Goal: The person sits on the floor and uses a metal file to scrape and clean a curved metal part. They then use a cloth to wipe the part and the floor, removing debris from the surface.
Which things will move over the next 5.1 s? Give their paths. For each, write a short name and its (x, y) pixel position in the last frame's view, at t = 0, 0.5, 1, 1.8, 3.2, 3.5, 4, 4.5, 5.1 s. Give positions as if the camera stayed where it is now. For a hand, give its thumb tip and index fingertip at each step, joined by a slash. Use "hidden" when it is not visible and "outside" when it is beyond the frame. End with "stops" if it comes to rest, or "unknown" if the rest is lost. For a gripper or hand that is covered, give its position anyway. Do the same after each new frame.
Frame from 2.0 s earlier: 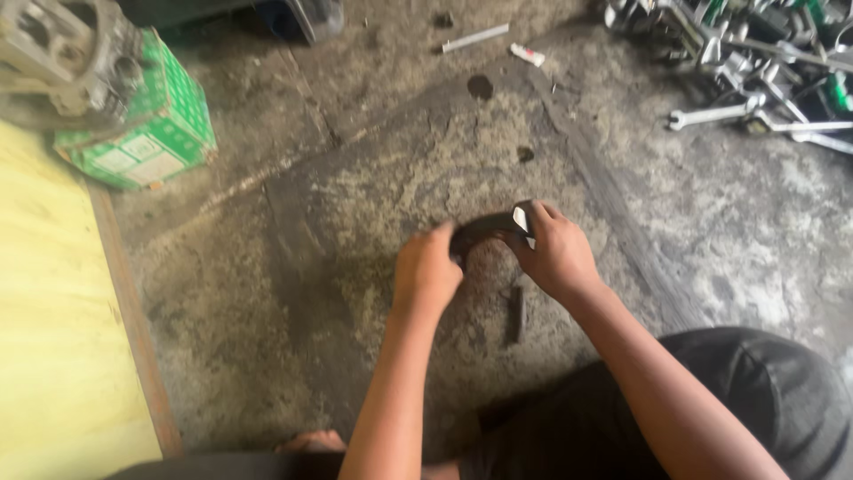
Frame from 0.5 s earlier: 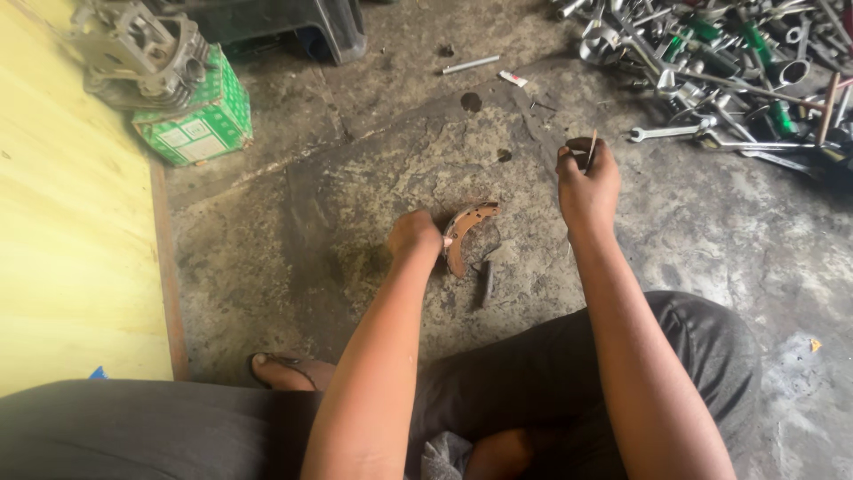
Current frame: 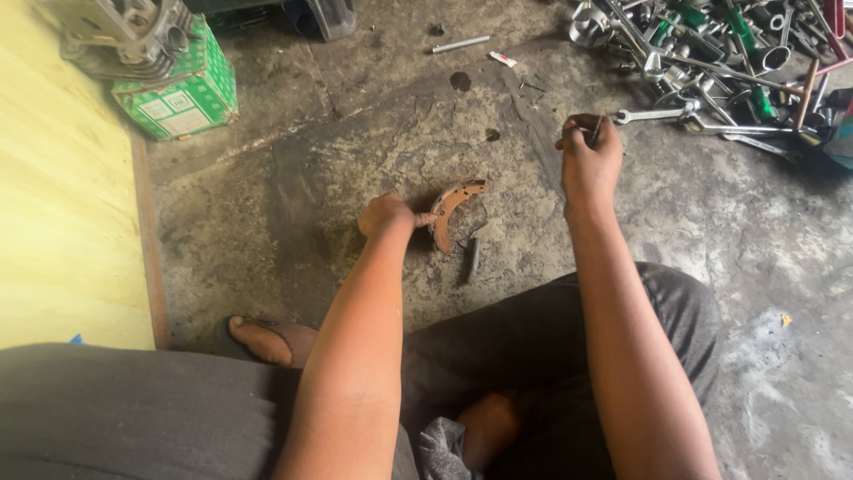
rusty curved brake shoe: (448, 205) (451, 214) (452, 210) (462, 196) (451, 196) (457, 204) stops
flat metal file blade: (596, 133) (534, 137) (495, 182) (455, 215) (456, 214) (520, 254) (518, 251) (446, 236) (461, 212)
left hand: (434, 220)/(396, 225) (422, 219)/(401, 220) (419, 217)/(400, 210) (456, 196)/(451, 190) (445, 168)/(430, 179) (441, 212)/(431, 216) (447, 209)/(437, 212) (447, 209)/(435, 214) (446, 210)/(438, 206)
right hand: (572, 126)/(571, 123) (532, 127)/(538, 148) (489, 190)/(493, 184) (458, 221)/(452, 203) (449, 214)/(455, 210) (444, 236)/(448, 226) (447, 227)/(447, 213) (439, 234)/(441, 229) (459, 219)/(461, 216)

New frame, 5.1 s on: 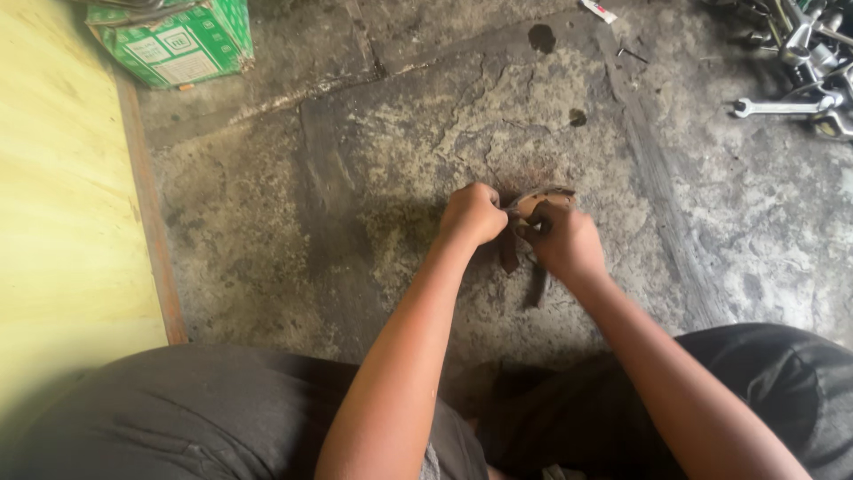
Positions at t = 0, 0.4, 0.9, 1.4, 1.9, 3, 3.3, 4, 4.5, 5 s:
flat metal file blade: (532, 227) (598, 233) (555, 249) (542, 233) (546, 234) (535, 224) (552, 216) (545, 219) (545, 228) (550, 218)
left hand: (509, 217)/(496, 207) (512, 207)/(492, 209) (471, 264)/(492, 185) (497, 278)/(528, 192) (498, 272)/(527, 193) (502, 269)/(525, 191) (502, 277)/(525, 191) (480, 253)/(525, 189) (501, 270)/(529, 191) (507, 270)/(527, 191)
right hand: (529, 234)/(530, 230) (583, 206)/(586, 199) (547, 258)/(540, 238) (527, 252)/(527, 237) (524, 247)/(524, 231) (530, 232)/(533, 222) (530, 229)/(532, 218) (528, 227)/(533, 224) (529, 238)/(531, 227) (527, 232)/(525, 218)

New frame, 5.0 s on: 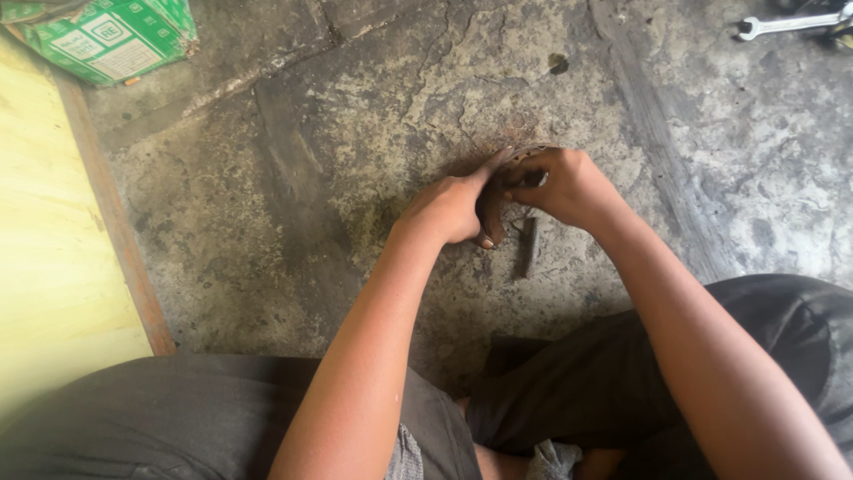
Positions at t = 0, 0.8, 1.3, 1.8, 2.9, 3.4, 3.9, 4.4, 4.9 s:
rusty curved brake shoe: (500, 177) (505, 175) (502, 174) (506, 167) (531, 388) (531, 388) (531, 388) (530, 161) (529, 148)
flat metal file blade: (533, 181) (515, 198) (539, 174) (525, 175) (532, 181) (678, 222) (663, 205) (554, 187) (540, 171)
left hand: (490, 243)/(506, 153) (488, 246)/(505, 153) (491, 249)/(503, 149) (477, 233)/(501, 147) (445, 287)/(349, 246) (769, 408)/(540, 250) (782, 126)/(687, 94) (510, 163)/(517, 150) (507, 136)/(505, 133)
right hand: (509, 199)/(506, 183) (508, 206)/(508, 193) (513, 185)/(516, 170) (522, 180)/(525, 163) (517, 188)/(522, 158) (661, 228)/(679, 190) (646, 213)/(642, 192) (546, 196)/(546, 178) (533, 175)/(527, 162)

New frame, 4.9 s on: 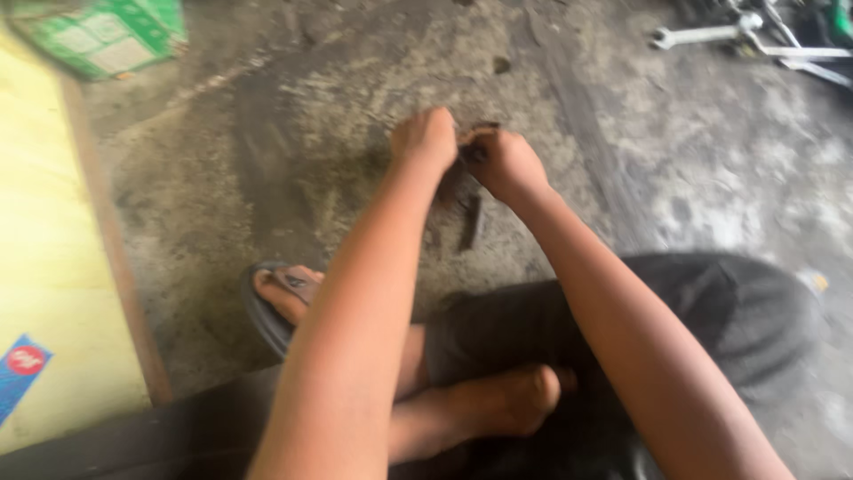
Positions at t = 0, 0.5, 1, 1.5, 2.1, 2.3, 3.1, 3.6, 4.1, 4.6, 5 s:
flat metal file blade: (471, 153) (477, 169) (483, 163) (489, 156) (483, 167) (503, 141) (491, 158) (497, 147) (479, 163) (499, 151) (508, 136)
left hand: (445, 127)/(444, 126) (444, 139)/(443, 138) (450, 193)/(449, 179) (615, 407)/(589, 369) (641, 390)/(616, 378) (629, 387)/(612, 368) (444, 146)/(434, 104) (445, 182)/(428, 135) (435, 173)/(448, 128) (434, 169)/(448, 120) (429, 172)/(445, 131)
right hand: (464, 156)/(460, 145) (468, 177)/(472, 170) (469, 173)/(469, 167) (481, 165)/(475, 151) (468, 168)/(460, 155) (482, 154)/(475, 141) (476, 165)/(473, 150) (474, 154)/(474, 140) (471, 165)/(470, 155) (484, 154)/(485, 143) (492, 148)/(488, 142)

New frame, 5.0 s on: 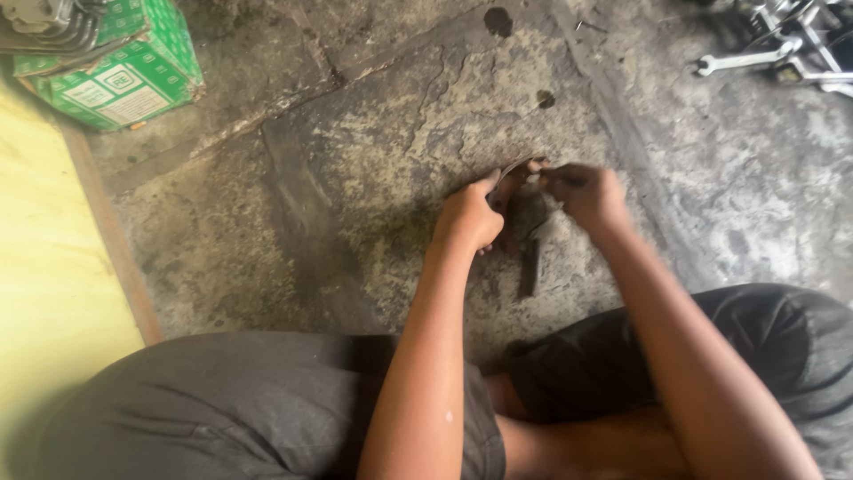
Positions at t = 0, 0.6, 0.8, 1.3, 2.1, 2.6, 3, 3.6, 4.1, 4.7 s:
rusty curved brake shoe: (508, 181) (514, 186) (512, 182) (507, 185) (507, 187) (508, 184) (510, 180) (505, 182) (479, 208) (464, 236)
flat metal file blade: (558, 179) (544, 196) (545, 170) (539, 192) (539, 179) (537, 194) (538, 190) (627, 145) (635, 141) (619, 136)
left hand: (481, 225)/(493, 177) (492, 221)/(501, 169) (485, 223)/(495, 174) (484, 224)/(492, 175) (482, 225)/(494, 176) (489, 215)/(496, 169) (488, 216)/(497, 167) (499, 208)/(485, 209) (455, 191)/(457, 194) (454, 201)/(447, 208)
right hand: (541, 191)/(536, 184) (531, 197)/(530, 185) (547, 192)/(540, 186) (535, 193)/(537, 189) (527, 194)/(528, 187) (533, 189)/(535, 186) (527, 195)/(527, 189) (619, 157)/(628, 152) (628, 152)/(641, 145) (615, 147)/(626, 139)

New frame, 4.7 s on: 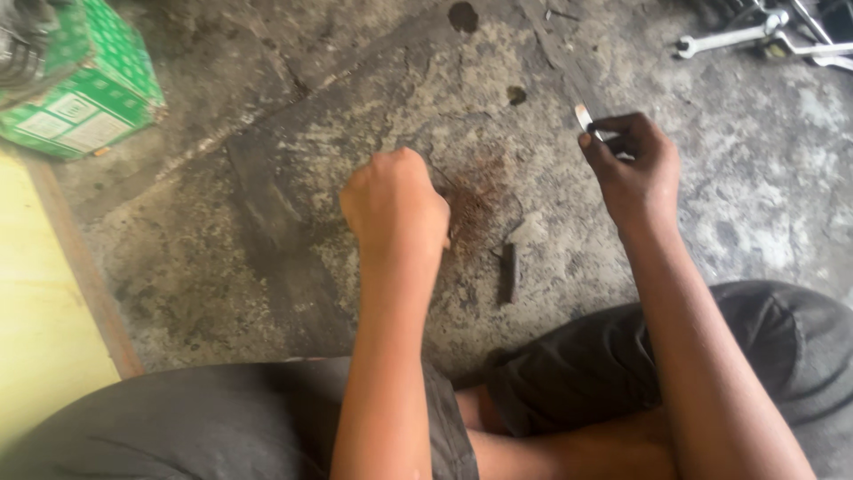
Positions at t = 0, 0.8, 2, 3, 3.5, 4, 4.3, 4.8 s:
rusty curved brake shoe: (446, 237) (424, 258) (518, 136) (495, 153) (495, 146) stops
flat metal file blade: (589, 127) (586, 121) (603, 157) (500, 176) hidden hidden hidden hidden
left hand: (421, 207)/(414, 214) (417, 225)/(403, 213) (508, 147)/(494, 150) (470, 171)/(481, 186) (470, 178)/(483, 197) (475, 176)/(486, 193) (473, 176)/(480, 192) (478, 169)/(483, 189)
right hand: (585, 138)/(597, 129) (581, 129)/(591, 124) (583, 117)/(569, 133) (511, 176)/(518, 174) (511, 154)/(514, 162) (521, 161)/(527, 171) (506, 171)/(513, 176) (523, 161)/(527, 167)

